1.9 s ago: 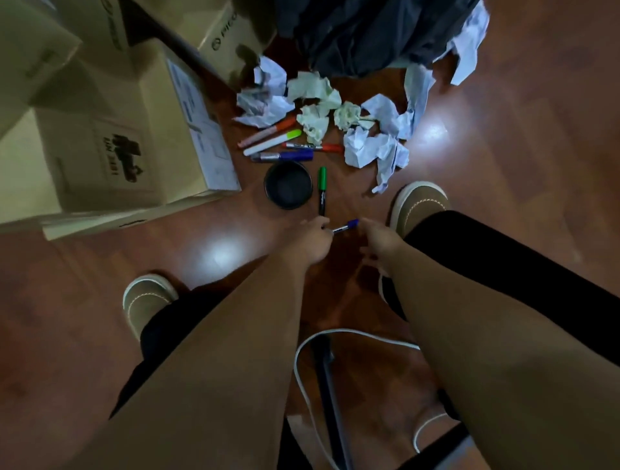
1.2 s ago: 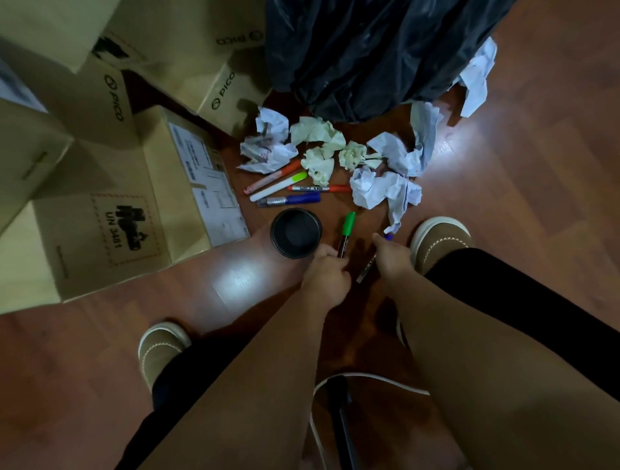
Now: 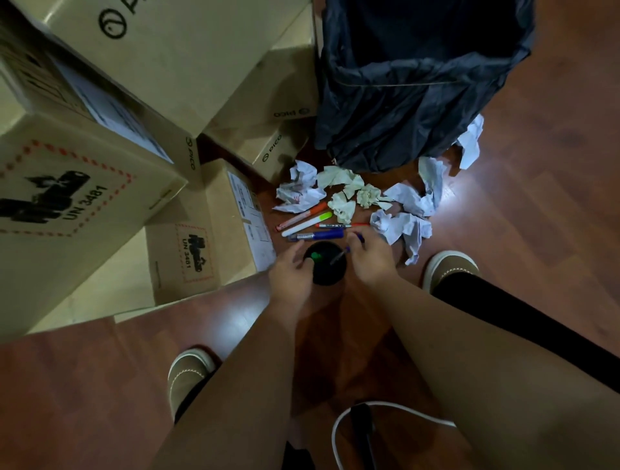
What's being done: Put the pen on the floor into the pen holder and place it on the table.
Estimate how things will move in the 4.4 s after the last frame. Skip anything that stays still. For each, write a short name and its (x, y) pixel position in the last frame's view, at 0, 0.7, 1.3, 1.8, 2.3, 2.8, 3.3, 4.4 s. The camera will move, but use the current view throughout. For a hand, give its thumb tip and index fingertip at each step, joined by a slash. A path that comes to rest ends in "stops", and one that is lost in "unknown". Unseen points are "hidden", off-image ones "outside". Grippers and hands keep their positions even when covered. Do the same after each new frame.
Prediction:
black mesh pen holder: (325, 264) (325, 264) (325, 264) (325, 264) (325, 264) (325, 264) (325, 264) (336, 277)
green-capped pen: (316, 257) (332, 249) stops
thin blue-capped pen: (347, 249) (336, 257) stops
thick blue marker: (318, 235) (322, 239) (287, 219) (330, 277) stops
red-capped pen: (342, 225) (345, 232) (360, 213) (348, 246) (338, 260) stops
orange highlighter: (302, 216) (302, 216) (302, 216) (302, 216) (302, 216) (310, 225) (291, 227) (342, 258)
yellow-capped white highlighter: (307, 224) (307, 224) (307, 224) (307, 224) (307, 224) (322, 236) (353, 230) hidden
left hand: (309, 257)/(303, 239) (304, 244)/(307, 236) (302, 232)/(293, 225) (287, 255)/(297, 229) (289, 228)/(291, 223) (306, 248)/(300, 235) (316, 239)/(309, 232) (309, 249)/(321, 265)
right hand: (352, 231)/(348, 234) (367, 239)/(362, 225) (360, 203)/(365, 213) (343, 239)/(350, 243) (347, 224)/(340, 227) (339, 222)/(327, 210) (361, 231)/(361, 229) (356, 247)/(342, 269)

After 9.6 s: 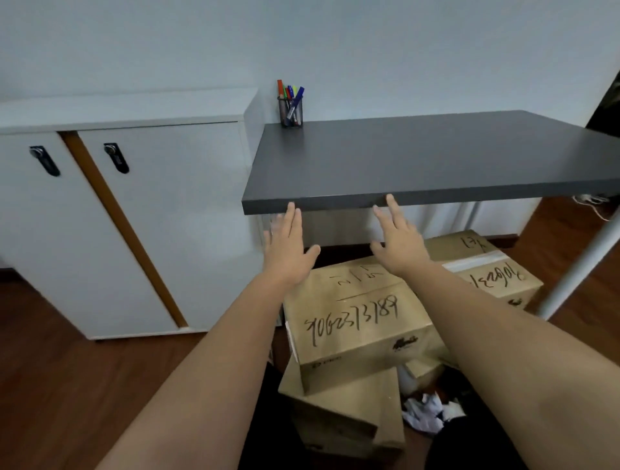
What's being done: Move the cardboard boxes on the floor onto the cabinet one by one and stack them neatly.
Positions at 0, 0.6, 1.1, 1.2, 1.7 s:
cardboard box with shipping label and handwriting: (356, 320) (346, 315) (326, 289) (322, 280) (217, 176)
left hand: (317, 244)/(296, 208) (306, 350)/(303, 341) (277, 290)/(254, 294) (266, 284)/(240, 285) (46, 208)/(4, 199)
right hand: (374, 244)/(378, 207) (409, 329)/(415, 310) (405, 287)/(413, 284) (419, 278)/(424, 272) (335, 152)/(357, 125)

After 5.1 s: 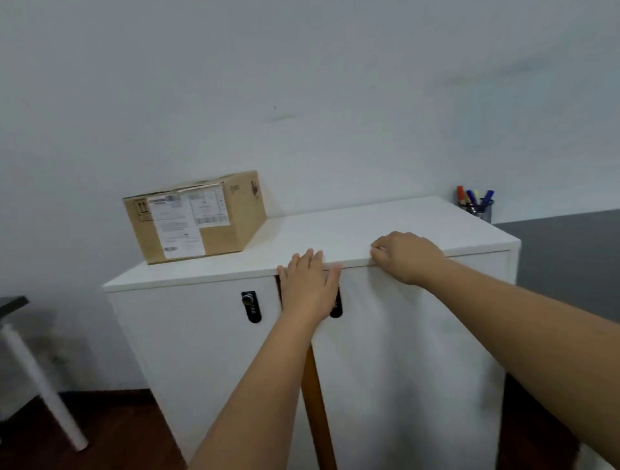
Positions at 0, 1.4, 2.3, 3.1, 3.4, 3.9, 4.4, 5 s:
plain cardboard box with handling symbols: hidden outside outside hidden hidden (585, 290) (299, 218) (276, 206)
left hand: (335, 263)/(318, 249) outside outside unknown
right hand: (375, 249)/(372, 251) outside outside unknown

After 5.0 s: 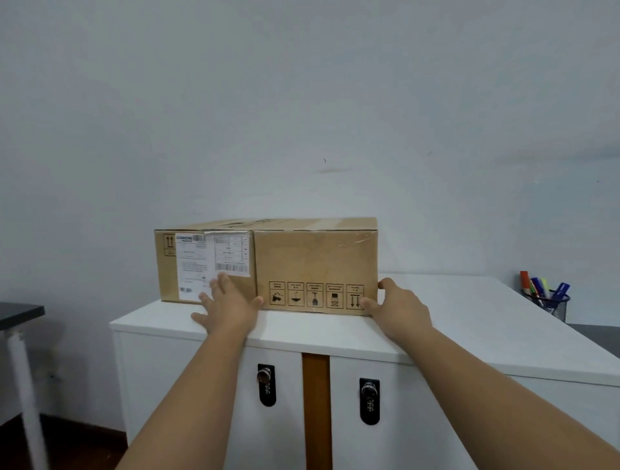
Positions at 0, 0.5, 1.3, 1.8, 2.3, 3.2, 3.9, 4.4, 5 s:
cardboard box with white tape: hidden hidden hidden hidden hidden hidden outside (510, 303) (451, 271)
left hand: (260, 295)/(217, 272) (362, 306)/(332, 269) unknown
right hand: (364, 294)/(378, 286) (454, 316)/(455, 308) unknown

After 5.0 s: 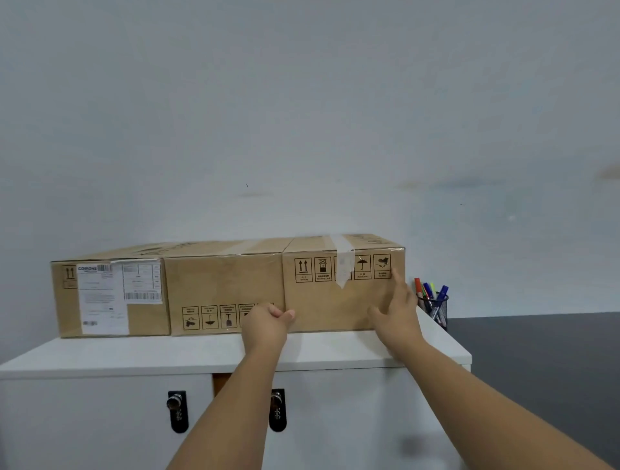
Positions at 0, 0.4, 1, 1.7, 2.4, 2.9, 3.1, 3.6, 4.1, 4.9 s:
left hand: (290, 311)/(283, 321) (308, 313)/(305, 320) outside outside outside outside outside outside unknown
right hand: (375, 309)/(396, 264) (388, 312)/(400, 280) outside outside outside outside outside outside unknown

